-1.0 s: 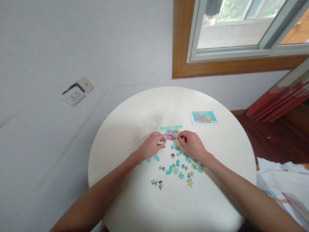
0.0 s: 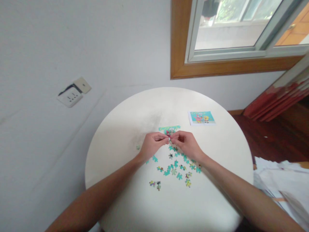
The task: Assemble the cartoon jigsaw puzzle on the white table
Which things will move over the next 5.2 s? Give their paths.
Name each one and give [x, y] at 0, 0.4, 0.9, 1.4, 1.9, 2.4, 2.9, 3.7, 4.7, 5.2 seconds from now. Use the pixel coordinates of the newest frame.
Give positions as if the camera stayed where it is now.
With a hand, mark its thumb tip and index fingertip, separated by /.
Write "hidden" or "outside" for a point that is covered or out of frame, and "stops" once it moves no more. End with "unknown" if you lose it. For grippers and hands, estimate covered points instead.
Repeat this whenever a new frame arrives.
pale teal and white puzzle piece: [170, 139] [177, 133] [172, 139] [173, 137] [174, 137] [175, 138] [171, 138] [170, 136] [175, 137] [174, 138]
right hand: [172, 140]/[171, 141] [178, 134]/[179, 134] [173, 138]/[172, 137] [175, 140]/[172, 136] [177, 140]/[175, 137] [177, 140]/[176, 137] [172, 141]/[171, 138] [171, 138]/[169, 136] [177, 136]/[175, 138] [176, 139]/[176, 139]

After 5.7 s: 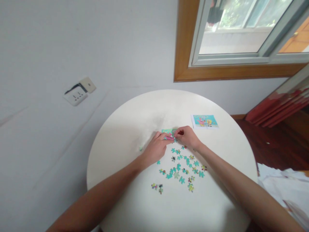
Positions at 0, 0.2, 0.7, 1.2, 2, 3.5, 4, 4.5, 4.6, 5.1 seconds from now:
pale teal and white puzzle piece: [175, 139] [175, 139] [175, 139] [175, 139] [187, 128] [171, 139] [165, 149] [166, 153] stops
left hand: [164, 144]/[175, 142] [164, 144]/[175, 142] [164, 144]/[175, 142] [164, 144]/[175, 142] [163, 141]/[174, 139] [169, 142]/[170, 140] [163, 152]/[165, 150] [164, 140]/[164, 142] [162, 136]/[162, 138] [160, 133]/[158, 135]
right hand: [176, 135]/[175, 137] [176, 135]/[175, 137] [176, 136]/[174, 137] [176, 136]/[174, 137] [188, 127]/[189, 128] [172, 142]/[172, 138] [182, 132]/[182, 132] [192, 128]/[190, 129] [195, 127]/[192, 127] [201, 125]/[195, 124]

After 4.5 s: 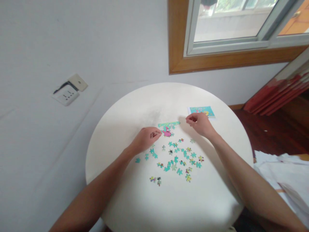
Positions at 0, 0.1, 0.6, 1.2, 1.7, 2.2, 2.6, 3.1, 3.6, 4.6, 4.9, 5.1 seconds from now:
left hand: [160, 135]/[161, 136] [158, 131]/[158, 132] [155, 127]/[154, 130] [154, 126]/[148, 133] [154, 127]/[146, 133] [154, 127]/[146, 133] [155, 127]/[146, 133] [154, 127]/[146, 133] [154, 127]/[146, 133] [141, 120]/[141, 125] [155, 134]/[158, 134] [162, 150]/[163, 151]
right hand: [188, 121]/[186, 122] [191, 119]/[188, 120] [197, 117]/[191, 117] [221, 105]/[215, 102] [231, 103]/[226, 99] [229, 104]/[224, 100] [235, 102]/[230, 98] [233, 102]/[229, 98] [231, 103]/[226, 99] [214, 109]/[209, 106] [211, 109]/[206, 107] [208, 110]/[202, 109]

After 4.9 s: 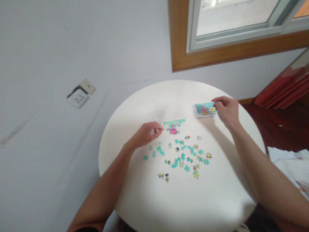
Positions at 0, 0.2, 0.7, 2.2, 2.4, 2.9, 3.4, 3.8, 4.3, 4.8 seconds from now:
black and pale yellow puzzle piece: [167, 177] [167, 177] [167, 177] [167, 177] [167, 177] [181, 151] [193, 129] [198, 128] stops
left hand: [161, 132]/[164, 132] [168, 147]/[170, 148] [158, 145]/[161, 143] [163, 132]/[162, 134] [163, 132]/[163, 134] [163, 131]/[162, 133] [164, 131]/[163, 134] [174, 147]/[174, 146] [176, 148]/[177, 150] [174, 139]/[175, 141]
right hand: [218, 104]/[212, 102] [215, 106]/[208, 104] [206, 110]/[200, 109] [170, 179]/[170, 179] [169, 177]/[169, 177] [171, 178]/[170, 179] [197, 130]/[193, 132] [200, 129]/[201, 130] [196, 134]/[195, 135] [199, 166]/[201, 169]

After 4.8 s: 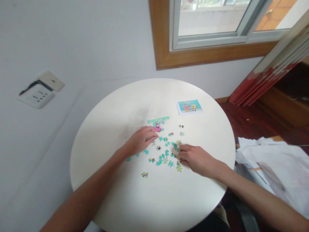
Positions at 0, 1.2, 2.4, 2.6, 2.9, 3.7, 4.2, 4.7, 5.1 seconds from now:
yellow and brown puzzle piece: [179, 162] [193, 134] [190, 136] stops
yellow-green puzzle piece: [179, 168] [179, 168] [198, 140] [197, 137] stops
left hand: [157, 137]/[159, 139] [154, 134]/[155, 136] [154, 134]/[155, 135] [154, 133]/[155, 134] [154, 133]/[155, 134] [154, 133]/[156, 135] [153, 133]/[155, 134] [152, 144]/[154, 142] [152, 142]/[155, 141]
right hand: [181, 161]/[183, 164] [194, 133]/[191, 135] [197, 140]/[196, 142] [197, 136]/[195, 137] [192, 137]/[189, 138] [177, 143]/[175, 145] [179, 136]/[177, 139] [167, 121]/[168, 124] [174, 117]/[173, 120]

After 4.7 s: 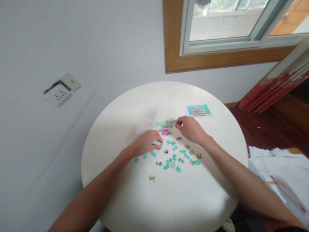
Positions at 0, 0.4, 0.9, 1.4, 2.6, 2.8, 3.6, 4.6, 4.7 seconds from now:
teal and red puzzle piece: [179, 139] [179, 139] [179, 139] [179, 139] [178, 137] [176, 134] [172, 133] stops
left hand: [160, 147]/[162, 145] [160, 145]/[163, 144] [167, 154]/[166, 151] [165, 152]/[166, 151] [160, 134]/[165, 130] [162, 135]/[168, 132] [164, 134]/[165, 129] [165, 134]/[165, 133] [166, 135]/[165, 133]
right hand: [176, 125]/[177, 128] [183, 121]/[182, 124] [191, 115]/[190, 118] [195, 112]/[194, 117] [182, 138]/[179, 140] [180, 136]/[176, 137] [172, 129]/[174, 128] [176, 127]/[174, 128] [173, 129]/[171, 130]

